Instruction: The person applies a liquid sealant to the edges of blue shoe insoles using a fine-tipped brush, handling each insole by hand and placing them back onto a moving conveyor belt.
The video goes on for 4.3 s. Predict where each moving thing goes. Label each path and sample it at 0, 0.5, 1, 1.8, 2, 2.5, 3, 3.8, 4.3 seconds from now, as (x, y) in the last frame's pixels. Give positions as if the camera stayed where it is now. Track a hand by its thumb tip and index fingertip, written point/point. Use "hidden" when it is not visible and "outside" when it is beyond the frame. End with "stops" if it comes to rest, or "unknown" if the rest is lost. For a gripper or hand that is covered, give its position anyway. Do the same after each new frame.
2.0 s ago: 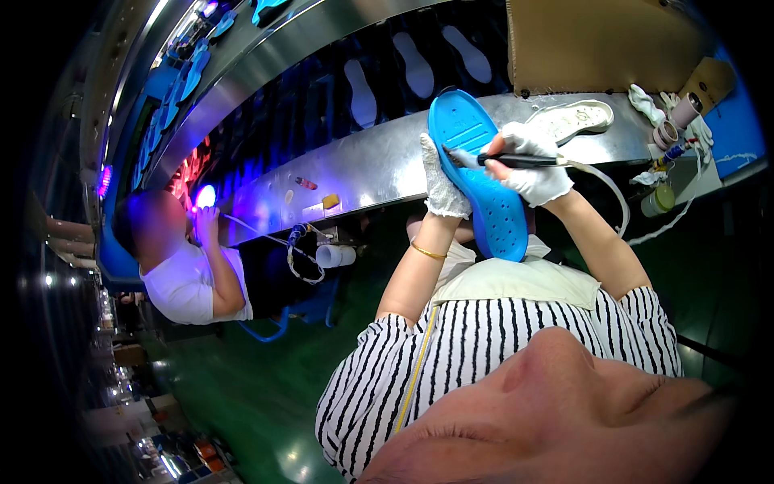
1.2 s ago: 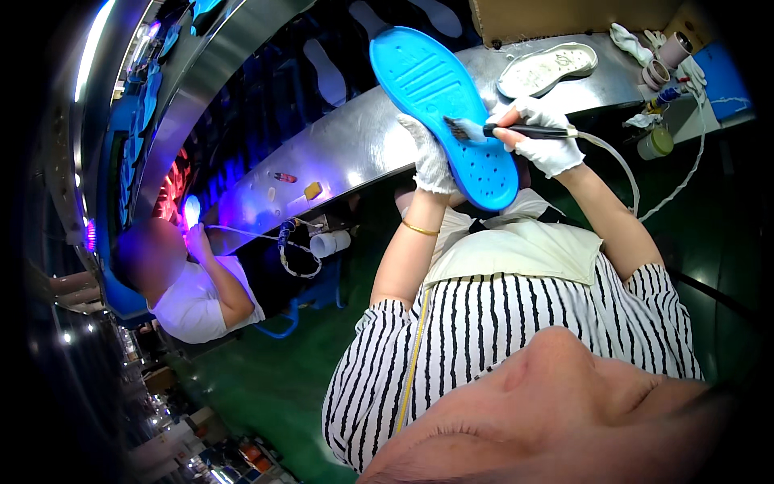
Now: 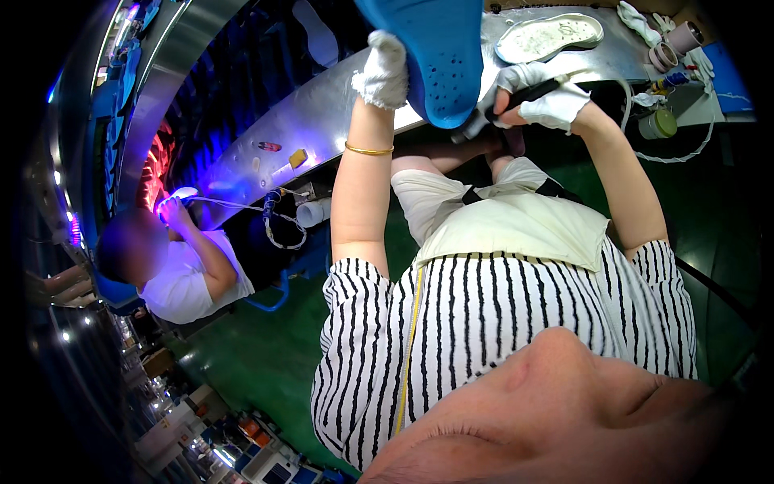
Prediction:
blue shoe sole: (438, 42) (436, 51) (435, 49) (469, 97) (471, 98) (443, 80) (427, 78) (411, 23) (394, 24)
black-handled brush with feed tube: (514, 100) (506, 84) (506, 59) (517, 37) (506, 74) (489, 104) (501, 105) stops
left hand: (361, 44)/(433, 9) outside/(459, 2) outside/(449, 13) (414, 72)/(473, 59) (412, 71)/(468, 58) (379, 60)/(423, 40) (354, 60)/(409, 31) (357, 63)/(409, 6) (343, 57)/outside
right hand: (505, 119)/(501, 113) (497, 106)/(493, 97) (502, 79)/(500, 71) (496, 44)/(503, 33) (488, 74)/(491, 57) (482, 112)/(476, 93) (486, 116)/(484, 102) (483, 115)/(487, 103) (490, 120)/(489, 108)

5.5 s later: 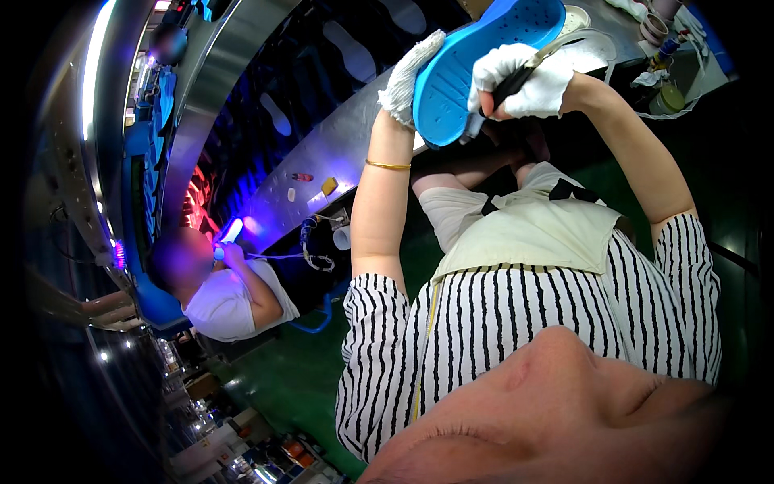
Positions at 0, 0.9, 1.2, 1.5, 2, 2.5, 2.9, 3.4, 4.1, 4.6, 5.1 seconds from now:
blue shoe sole: (478, 58) (425, 54) (420, 59) (426, 59) (427, 64) (443, 71) (443, 78) (392, 43) outside hidden hidden
blue shoe sole: hidden hidden hidden hidden hidden hidden outside outside outside (171, 37) (417, 172)
black-handled brush with feed tube: (508, 87) (500, 89) (485, 113) (475, 137) (468, 119) (481, 45) (491, 64) (532, 91) (560, 49) (561, 57) (516, 74)
left hand: (428, 38)/(454, 48) (376, 72)/(420, 47) (379, 81)/(419, 52) (388, 87)/(424, 58) (396, 94)/(426, 67) (397, 91)/(438, 60) (390, 93)/(433, 64) (342, 56)/(403, 19) outside (156, 92)/(146, 91) (332, 115)/(398, 85)
right hand: (493, 115)/(487, 110) (476, 110)/(477, 106) (465, 127)/(466, 119) (461, 142)/(458, 134) (447, 122)/(448, 114) (461, 47)/(463, 41) (478, 76)/(478, 61) (538, 94)/(533, 86) (534, 61)/(542, 49) (539, 60)/(548, 51) (497, 81)/(502, 67)

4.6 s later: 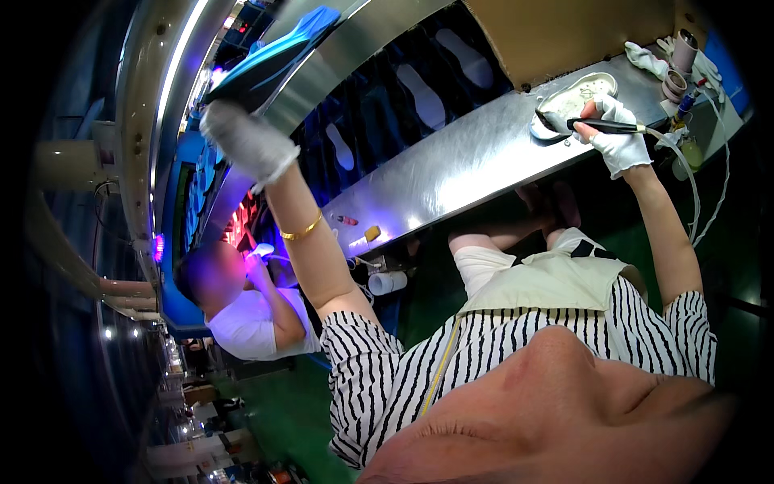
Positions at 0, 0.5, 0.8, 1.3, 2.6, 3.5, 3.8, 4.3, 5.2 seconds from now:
blue shoe sole: (276, 56) (466, 218) (479, 202) (487, 193) (426, 148) (472, 140) (474, 145) (475, 140) (507, 184)
black-handled brush with feed tube: (595, 125) (556, 141) (524, 132) (501, 154) (521, 192) (536, 188) (530, 183) (528, 145) (534, 127)
left hand: (248, 99)/(236, 95) (396, 158)/(456, 141) (418, 173)/(476, 143) (429, 168)/(470, 139) (405, 165)/(447, 120) (424, 130)/(472, 108) (453, 103)/(485, 102) (459, 92)/(486, 97) (468, 159)/(505, 146)
right hand: (576, 127)/(584, 119) (539, 146)/(545, 133) (510, 139)/(516, 123) (489, 164)/(490, 150) (513, 203)/(514, 193) (531, 203)/(526, 192) (527, 196)/(521, 190) (527, 166)/(524, 160) (516, 137)/(522, 129)

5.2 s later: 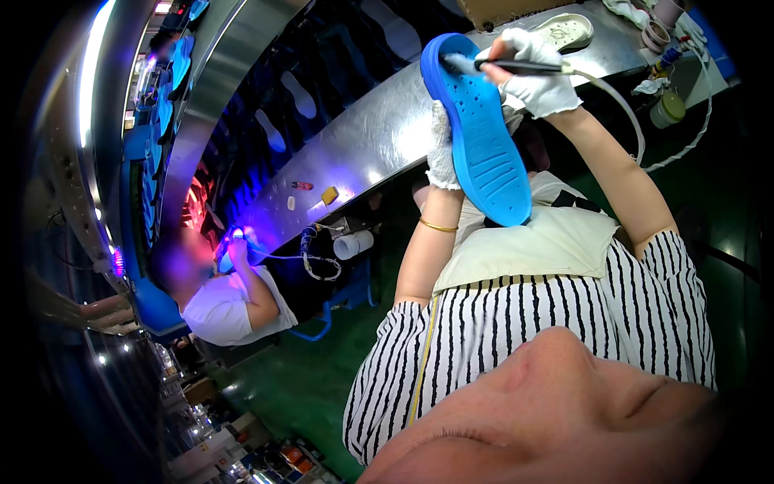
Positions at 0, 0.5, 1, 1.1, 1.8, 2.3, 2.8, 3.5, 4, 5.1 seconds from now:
blue shoe sole: (478, 131) (454, 125) (424, 110) (422, 106) (404, 74) (392, 71) (394, 71) (468, 77) (476, 81) (441, 75)
black-handled brush with feed tube: (505, 65) (491, 136) (490, 141) (490, 157) (501, 119) (492, 134) (501, 151) (509, 104) (511, 96) (501, 99)
left hand: (427, 105)/(468, 88) (398, 112)/(431, 84) (368, 109)/(411, 77) (366, 108)/(412, 75) (363, 109)/(406, 65) (349, 112)/(385, 53) (343, 91)/(397, 30) (418, 54)/(448, 62) (435, 53)/(463, 68) (393, 98)/(434, 67)
right hand: (484, 76)/(491, 67) (479, 141)/(474, 127) (481, 151)/(479, 141) (481, 162)/(479, 151) (485, 136)/(486, 126) (477, 148)/(475, 139) (490, 167)/(487, 151) (498, 134)/(492, 126) (511, 119)/(504, 112) (472, 109)/(475, 103)

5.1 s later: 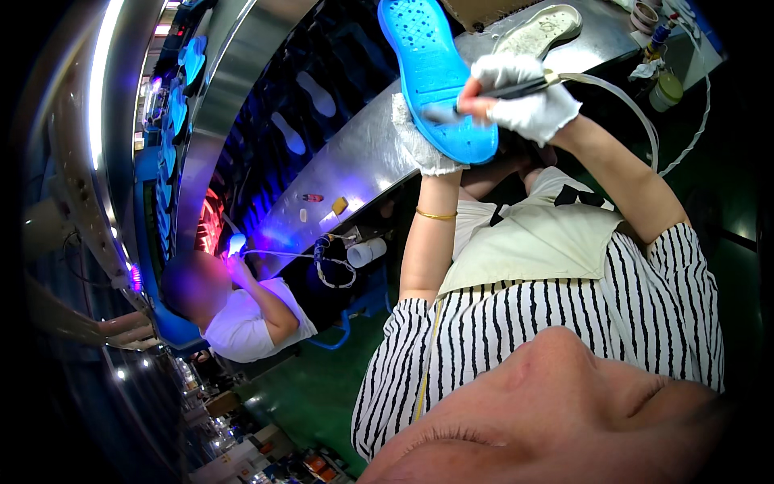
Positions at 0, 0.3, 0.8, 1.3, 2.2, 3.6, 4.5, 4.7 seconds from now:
blue shoe sole: (438, 79) (450, 86) (437, 90) (430, 95) (416, 108) outside hidden hidden
blue shoe sole: hidden hidden hidden hidden hidden (192, 59) (446, 189) (443, 194)
black-handled brush with feed tube: (493, 97) (495, 45) (499, 70) (505, 119) (498, 134) (547, 62) (545, 72) (490, 120)
left hand: (393, 105)/(430, 71) (403, 110)/(442, 79) (383, 112)/(432, 76) (377, 121)/(422, 84) (372, 131)/(408, 100) (212, 58)/(202, 62) (369, 154)/(418, 118) (376, 172)/(434, 139)
right hand: (466, 109)/(468, 103) (470, 50)/(473, 47) (490, 85)/(486, 71) (501, 143)/(496, 127) (500, 135)/(491, 137) (538, 68)/(541, 54) (534, 72)/(536, 60) (474, 132)/(479, 117)

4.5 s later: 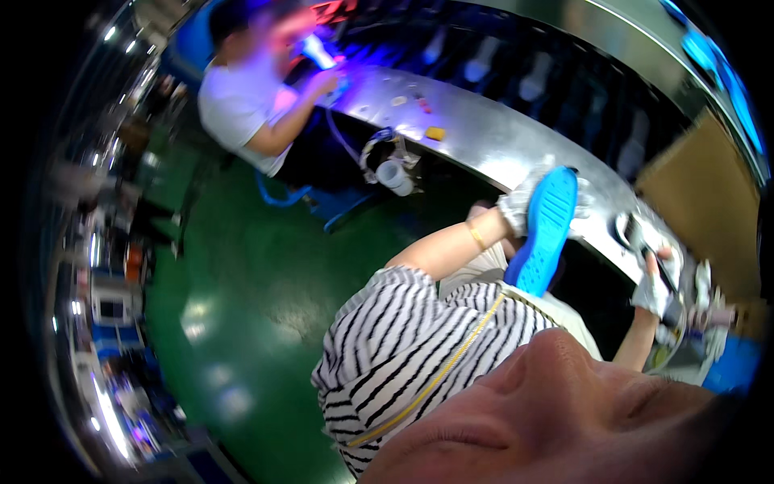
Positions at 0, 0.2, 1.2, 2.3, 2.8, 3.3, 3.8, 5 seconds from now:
blue shoe sole: (544, 232) (541, 232) (566, 233) (579, 157) (611, 182) (601, 188) (593, 174) (581, 210)
black-handled brush with feed tube: (653, 261) (620, 243) (588, 256) (604, 251) (612, 250) (614, 235) (627, 241) (607, 249)
left hand: (543, 155)/(586, 185) (531, 167)/(578, 204) (558, 174)/(584, 195) (550, 144)/(604, 160) (597, 158)/(618, 182) (622, 165)/(616, 184) (605, 144)/(604, 164) (566, 165)/(593, 182)
right hand: (649, 254)/(657, 252) (607, 235)/(617, 234) (580, 258)/(588, 253) (594, 251)/(598, 247) (600, 259)/(602, 249) (603, 241)/(606, 235) (616, 248)/(619, 242) (595, 247)/(604, 236)

